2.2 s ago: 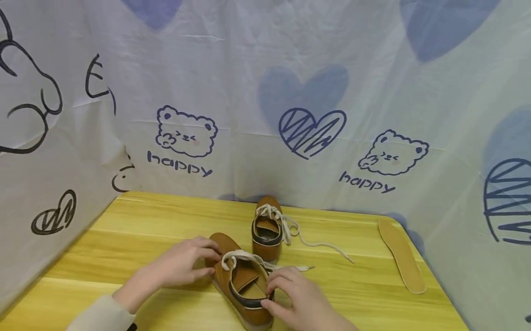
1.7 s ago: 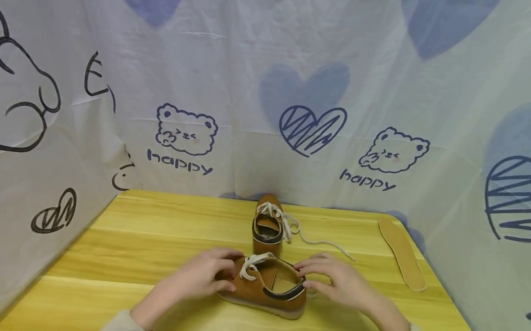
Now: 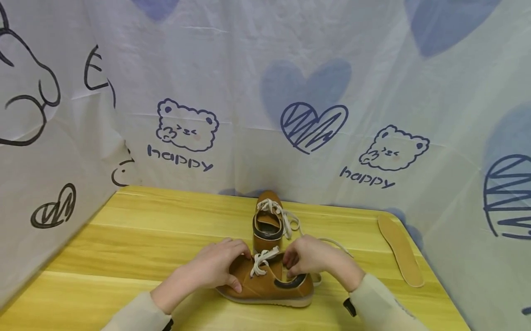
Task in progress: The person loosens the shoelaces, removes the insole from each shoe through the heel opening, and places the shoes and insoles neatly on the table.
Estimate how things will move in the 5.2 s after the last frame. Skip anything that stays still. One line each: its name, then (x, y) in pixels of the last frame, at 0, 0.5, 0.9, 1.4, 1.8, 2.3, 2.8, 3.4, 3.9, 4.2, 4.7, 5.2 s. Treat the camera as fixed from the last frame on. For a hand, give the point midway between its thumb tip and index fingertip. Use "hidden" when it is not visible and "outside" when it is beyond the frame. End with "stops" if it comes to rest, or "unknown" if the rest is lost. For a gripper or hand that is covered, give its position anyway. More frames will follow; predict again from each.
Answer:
tan insole: (288, 279) (287, 277) (286, 278) (287, 276) (288, 274) (292, 272) (294, 273) (288, 273) (288, 274) (291, 273) (299, 272) (309, 272)
right hand: (284, 266) (285, 268) (287, 267) (284, 261) (279, 259) (288, 252) (294, 255) (292, 280) (296, 275) (304, 274) (318, 271) (333, 272)

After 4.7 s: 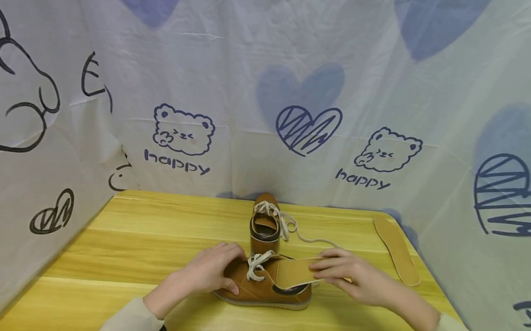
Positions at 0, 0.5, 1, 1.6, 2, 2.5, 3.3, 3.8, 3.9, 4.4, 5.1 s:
brown shoe with white laces: (261, 283) (262, 283) (261, 283) (261, 282) (261, 282) (261, 281) (262, 281) (261, 282) (262, 282) (262, 282) (240, 276)
tan insole: (295, 273) (305, 273) (327, 275) (357, 231) (372, 217) (367, 235) (367, 240) stops
left hand: (243, 271) (243, 271) (243, 271) (243, 271) (243, 271) (243, 271) (243, 271) (243, 271) (243, 271) (241, 271) (233, 284)
right hand: (314, 272) (329, 273) (354, 280) (375, 254) (374, 235) (366, 240) (358, 250) (327, 238) (316, 243) (296, 263) (267, 268)

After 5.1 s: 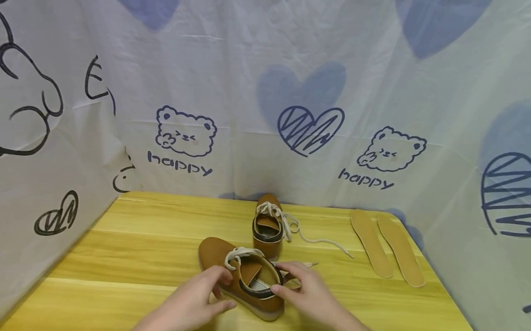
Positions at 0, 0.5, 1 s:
brown shoe with white laces: (242, 277) (230, 265) (224, 242)
left hand: (235, 285) (225, 269) (216, 246)
right hand: (270, 269) (245, 262) (233, 243)

